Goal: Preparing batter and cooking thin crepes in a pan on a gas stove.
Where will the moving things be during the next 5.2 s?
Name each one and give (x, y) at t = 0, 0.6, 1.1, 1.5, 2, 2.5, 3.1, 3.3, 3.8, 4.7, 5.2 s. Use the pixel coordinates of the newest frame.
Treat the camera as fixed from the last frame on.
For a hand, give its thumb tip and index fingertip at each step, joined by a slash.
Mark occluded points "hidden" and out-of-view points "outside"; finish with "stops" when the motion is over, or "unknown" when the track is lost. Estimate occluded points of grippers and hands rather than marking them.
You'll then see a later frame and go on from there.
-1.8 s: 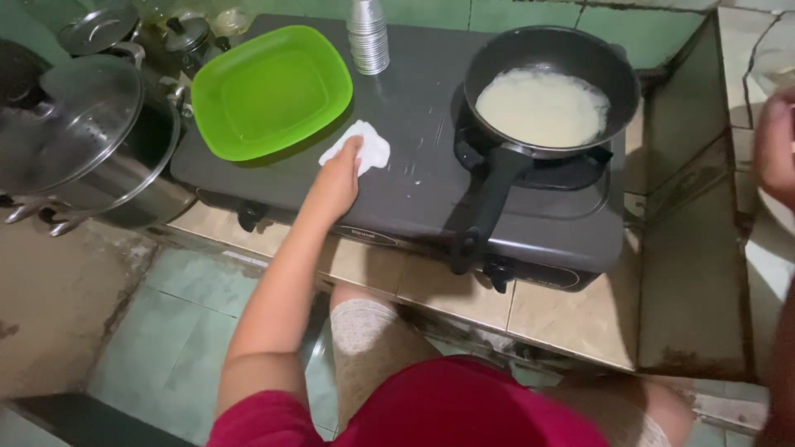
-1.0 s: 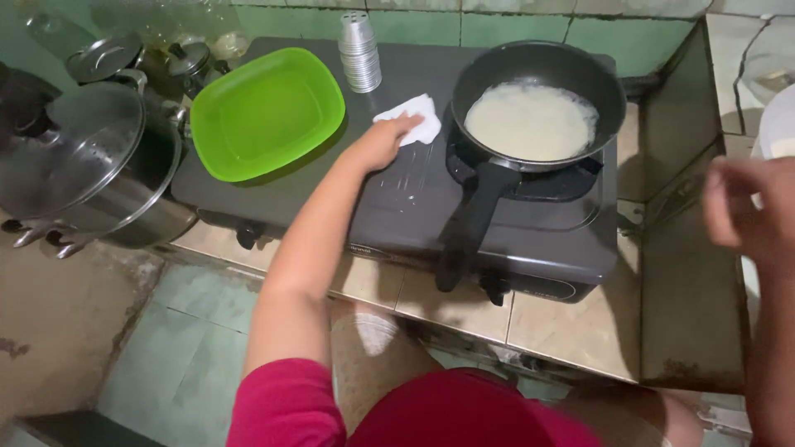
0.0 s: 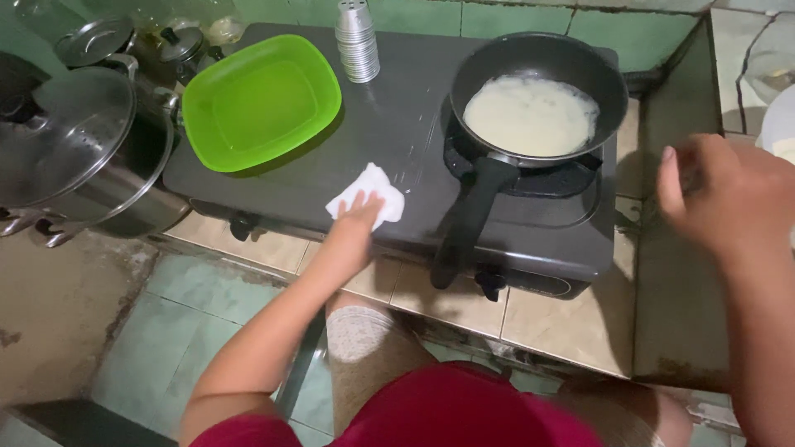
white tissue: (369, 199) (521, 217) (645, 234) (415, 201) (394, 176) (411, 87) (416, 78) (397, 128) (287, 173) (384, 149) (222, 181)
left hand: (356, 237)/(379, 198) (507, 249)/(523, 224) (608, 254)/(647, 239) (420, 240)/(428, 214) (379, 202)/(407, 174) (402, 111)/(422, 90) (406, 98)/(430, 81) (387, 149)/(412, 134) (283, 194)/(302, 169) (367, 176)/(398, 151) (225, 202)/(240, 176)
right hand: (676, 155)/(690, 165) (694, 145)/(700, 156) (690, 145)/(699, 154) (691, 144)/(699, 152) (687, 150)/(695, 153) (685, 155)/(690, 157) (648, 169)/(665, 156) (651, 165)/(661, 156) (655, 160)/(667, 158) (669, 158)/(673, 164) (670, 168)/(673, 169)

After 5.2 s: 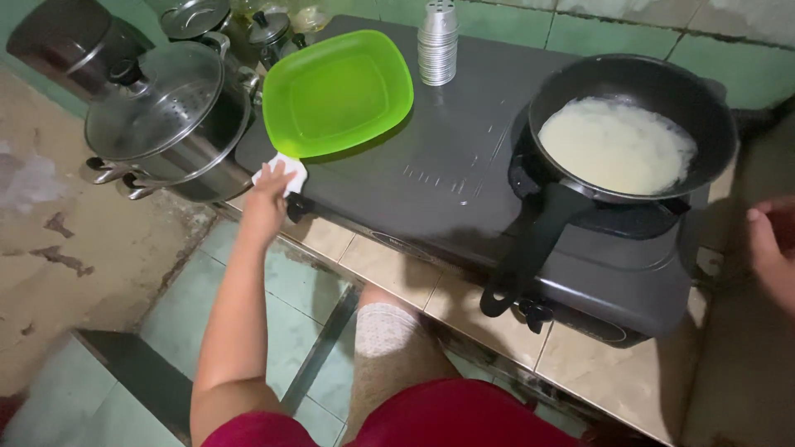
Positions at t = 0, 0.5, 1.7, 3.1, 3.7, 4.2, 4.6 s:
white tissue: (281, 174) (332, 171) (407, 134) (614, 279) (570, 274) (300, 185) (262, 153)
left hand: (279, 193)/(297, 172) (319, 184)/(339, 170) (390, 151)/(404, 139) (594, 297)/(614, 290) (533, 284)/(552, 276) (298, 199)/(310, 190) (269, 160)/(275, 154)
right hand: (747, 229)/(751, 230) (757, 233)/(763, 238) (749, 223)/(754, 227) (740, 219)/(755, 227) (763, 222)/(768, 228) stops

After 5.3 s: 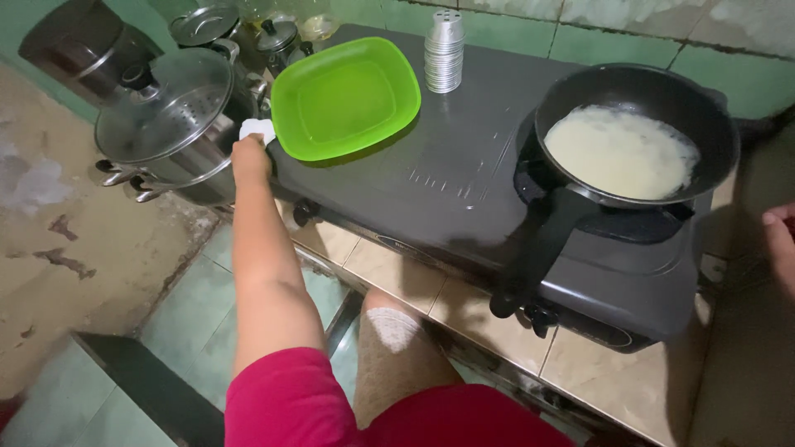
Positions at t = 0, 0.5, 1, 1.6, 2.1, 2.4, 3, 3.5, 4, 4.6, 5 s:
white tissue: (257, 132) (271, 146) (368, 188) (470, 135) (490, 118) (493, 116) (499, 110) stops
left hand: (260, 139)/(261, 137) (270, 156)/(273, 150) (367, 201)/(368, 197) (460, 153)/(480, 140) (475, 124)/(487, 113) (483, 114)/(478, 115) (481, 123)/(487, 119) (482, 129)/(484, 129) stops
right hand: (768, 226)/(764, 233) (759, 230)/(756, 239) (763, 226)/(761, 231) (757, 223)/(764, 232) (756, 219)/(764, 221) (777, 211)/(769, 207) (749, 218)/(760, 214) (774, 213)/(777, 207) (755, 213)/(774, 209) (746, 217)/(760, 211) (740, 218)/(756, 214)

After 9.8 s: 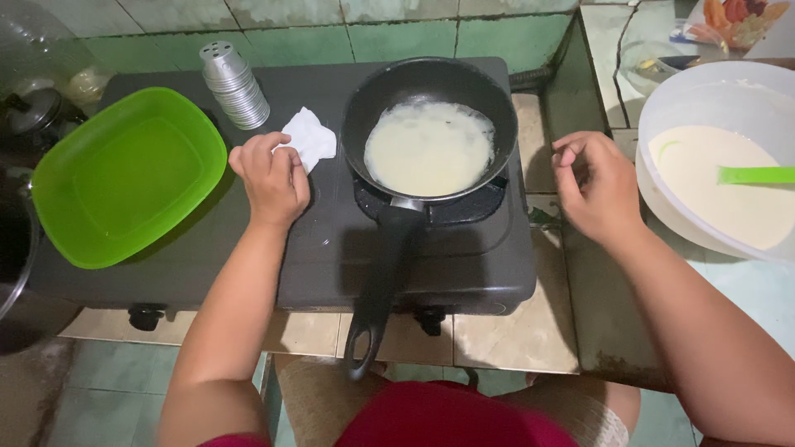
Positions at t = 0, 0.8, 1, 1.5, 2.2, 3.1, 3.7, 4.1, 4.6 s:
left hand: (297, 162)/(294, 159) (292, 159)/(293, 154) (297, 156)/(293, 145) (309, 234)/(295, 257) (435, 324)/(424, 339) stops
right hand: (562, 157)/(570, 158) (565, 151)/(582, 152) (560, 153)/(582, 150) (566, 147)/(573, 146) (560, 146)/(567, 148) (564, 151)/(583, 130) stops

